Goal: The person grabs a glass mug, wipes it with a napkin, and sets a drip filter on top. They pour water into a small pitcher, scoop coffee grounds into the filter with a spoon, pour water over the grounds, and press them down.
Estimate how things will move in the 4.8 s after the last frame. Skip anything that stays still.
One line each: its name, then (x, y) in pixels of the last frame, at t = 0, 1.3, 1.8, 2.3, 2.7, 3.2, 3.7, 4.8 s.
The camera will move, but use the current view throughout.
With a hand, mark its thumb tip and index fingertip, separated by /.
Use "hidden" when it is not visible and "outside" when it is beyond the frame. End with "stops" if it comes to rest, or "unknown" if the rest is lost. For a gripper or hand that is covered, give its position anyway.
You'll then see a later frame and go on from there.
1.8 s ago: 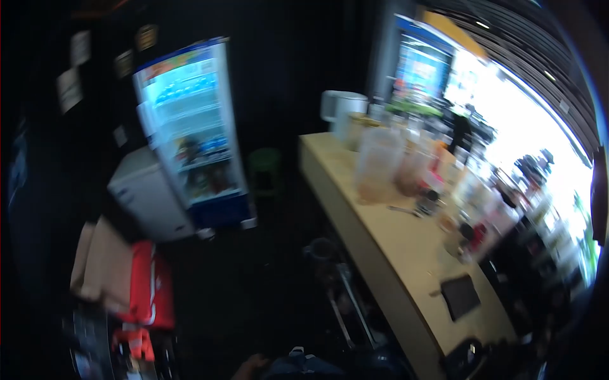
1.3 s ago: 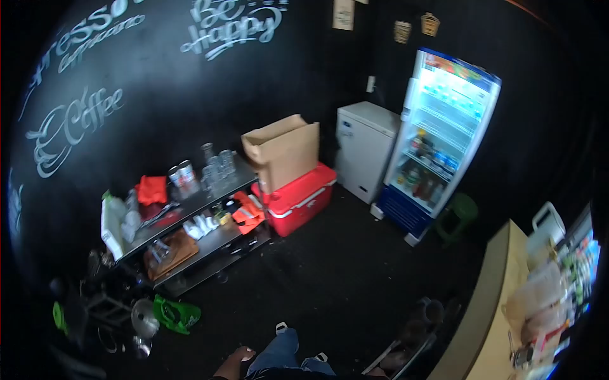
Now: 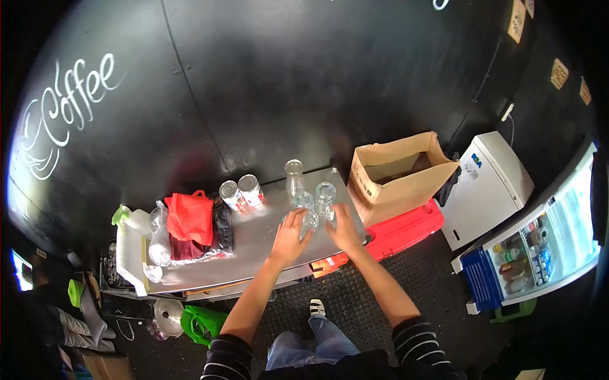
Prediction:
clear glass mug: (325, 200) (343, 190) (344, 217) (412, 330) outside hidden hidden hidden
left hand: (311, 232)/(307, 212) (321, 186)/(328, 192) (315, 198)/(312, 212) (410, 334)/(402, 339) outside unknown
right hand: (328, 224)/(331, 206) (348, 206)/(360, 190) (320, 246)/(352, 218) (375, 356)/(418, 343) outside unknown

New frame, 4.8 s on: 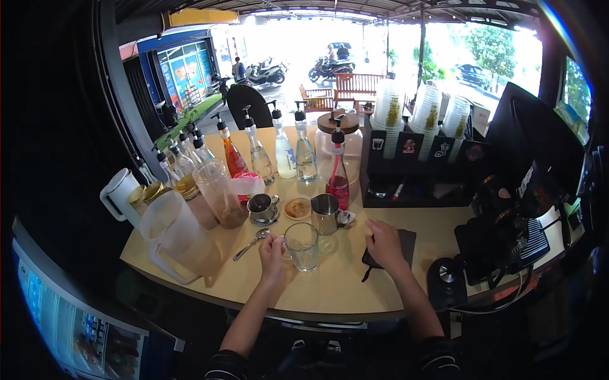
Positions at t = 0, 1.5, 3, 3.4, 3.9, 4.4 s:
clear glass mug: (302, 247) (308, 245) (275, 245) (263, 241) (268, 242) (280, 251)
white paper napkin: (346, 219) (331, 225) (266, 219) (313, 231) (304, 229) (290, 260)
left hand: (280, 235)/(278, 245) (288, 236)/(286, 251) (264, 216)/(263, 227) (242, 206)/(245, 227) (250, 214)/(254, 231) (267, 233)/(257, 243)
right hand: (366, 238)/(369, 221) (340, 216)/(335, 206) (284, 236)/(274, 225) (324, 240)/(313, 233) (324, 231)/(315, 226) (300, 251)/(301, 240)

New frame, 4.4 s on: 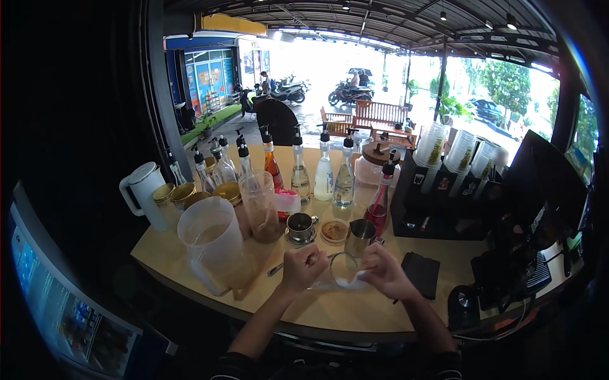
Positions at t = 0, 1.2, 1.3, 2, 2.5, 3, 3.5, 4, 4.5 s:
clear glass mug: (335, 271) (340, 266) (341, 266) (345, 265) (349, 277) (348, 281) (352, 277) (367, 259) (360, 278)
white paper napkin: (354, 279) (365, 247) (364, 238) (351, 254) (367, 243) (352, 249) (362, 259) (380, 232) (375, 258)
left hand: (325, 252)/(311, 261) (316, 241)/(321, 257) (320, 241)/(321, 257) (335, 250)/(330, 266) (334, 260)/(320, 271) (332, 252)/(330, 268) (347, 258)/(336, 268) (346, 246)/(341, 259) (359, 245)/(357, 256)
right hand: (361, 271)/(363, 261) (361, 261)/(365, 245) (363, 257)/(367, 241) (361, 255)/(354, 246) (382, 240)/(376, 230) (364, 258)/(361, 244) (364, 262)/(366, 240) (390, 240)/(390, 217) (384, 276)/(376, 262)

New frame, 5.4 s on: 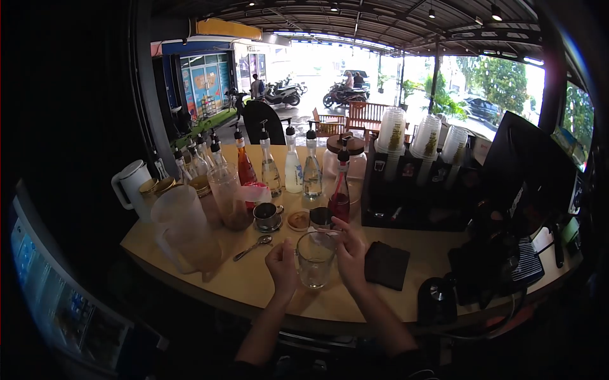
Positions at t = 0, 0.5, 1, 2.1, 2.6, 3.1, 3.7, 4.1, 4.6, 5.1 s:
clear glass mug: (315, 259) (299, 251) (289, 252) (286, 251) (285, 249) (286, 250) (288, 252) (290, 255) (292, 255) (286, 247)
white paper napkin: (329, 234) (320, 266) (336, 259) (325, 264) (294, 232) (292, 237) (304, 239) (308, 238) (304, 231) (279, 242)
left hand: (287, 238)/(288, 257) (273, 238)/(276, 253) (263, 240)/(268, 253) (301, 261)/(295, 252) (297, 259)/(267, 225) (291, 264)/(270, 221) (293, 268)/(272, 220) (276, 252)/(273, 247) (278, 240)/(278, 246) (265, 224)/(275, 237)
right hand: (334, 235)/(332, 220) (333, 263)/(336, 249) (351, 252)/(348, 247) (328, 266)/(325, 262) (296, 226)/(290, 224) (292, 230)/(285, 230) (306, 239)/(298, 234) (316, 246)/(311, 234) (312, 230)/(303, 219) (294, 265)/(273, 250)

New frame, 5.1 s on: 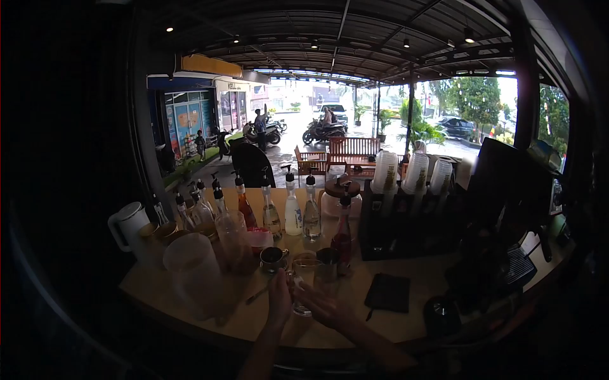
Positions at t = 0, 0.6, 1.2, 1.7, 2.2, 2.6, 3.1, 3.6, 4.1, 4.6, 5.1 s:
clear glass mug: (304, 288) (298, 281) (297, 293) (298, 287) (299, 287) (292, 291) (295, 296) stops
white paper napkin: (299, 284) (330, 269) (322, 298) (345, 296) (357, 273) (358, 271) stops
metal spoon: (258, 294) (258, 294) (258, 294) (258, 294) (258, 294) (258, 294) (258, 294) (264, 281) (264, 282) (258, 278) (256, 277)
left hand: (283, 269)/(293, 280) (264, 268)/(269, 285) (280, 277)/(280, 291) (279, 279)/(283, 291) (280, 282)/(282, 289) (270, 285)/(273, 293) (257, 275)/(257, 274) (261, 282)/(258, 281) (270, 287)/(264, 281) (263, 285)/(260, 282) (261, 283)/(256, 277)
right hand: (314, 303)/(296, 292) (331, 286)/(322, 275) (324, 297)/(321, 288) (357, 290)/(358, 288) (362, 286)/(362, 278) (366, 278)/(367, 270) (358, 267)/(356, 261) (284, 256)/(280, 246) (279, 250)/(262, 237) (276, 269)/(264, 245) (284, 272)/(276, 249)

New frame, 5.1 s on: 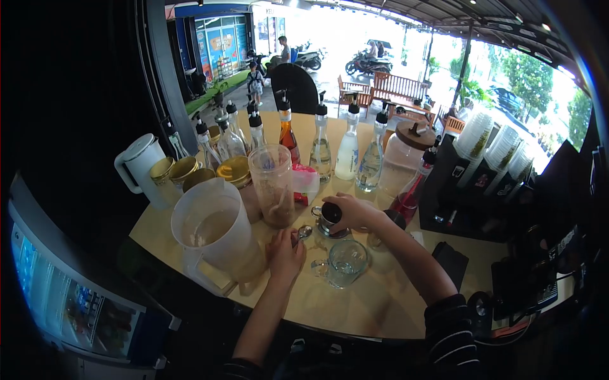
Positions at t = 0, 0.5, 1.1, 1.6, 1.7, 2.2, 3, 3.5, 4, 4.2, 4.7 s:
metal drip coffee filter: (331, 218) (339, 203) (353, 258) (353, 254) (354, 253) (350, 253) (364, 252) stops
small steel pitcher: (389, 226) (389, 226) (389, 226) (389, 226) (389, 226) (389, 226) (389, 232) (424, 240) (432, 263) (426, 270) (335, 304)
metal spoon: (297, 237) (297, 240) (299, 244) (300, 243) (301, 243) (300, 242) (291, 256) stops
right hand: (334, 234)/(326, 201) (336, 222)/(336, 185) (359, 281)/(339, 220) (358, 277)/(346, 211) (358, 276)/(345, 210) (354, 284)/(347, 218) (404, 234)/(400, 239) (444, 240)/(447, 245) (460, 247)/(460, 254) (458, 245)/(458, 253) (381, 282)/(380, 290)

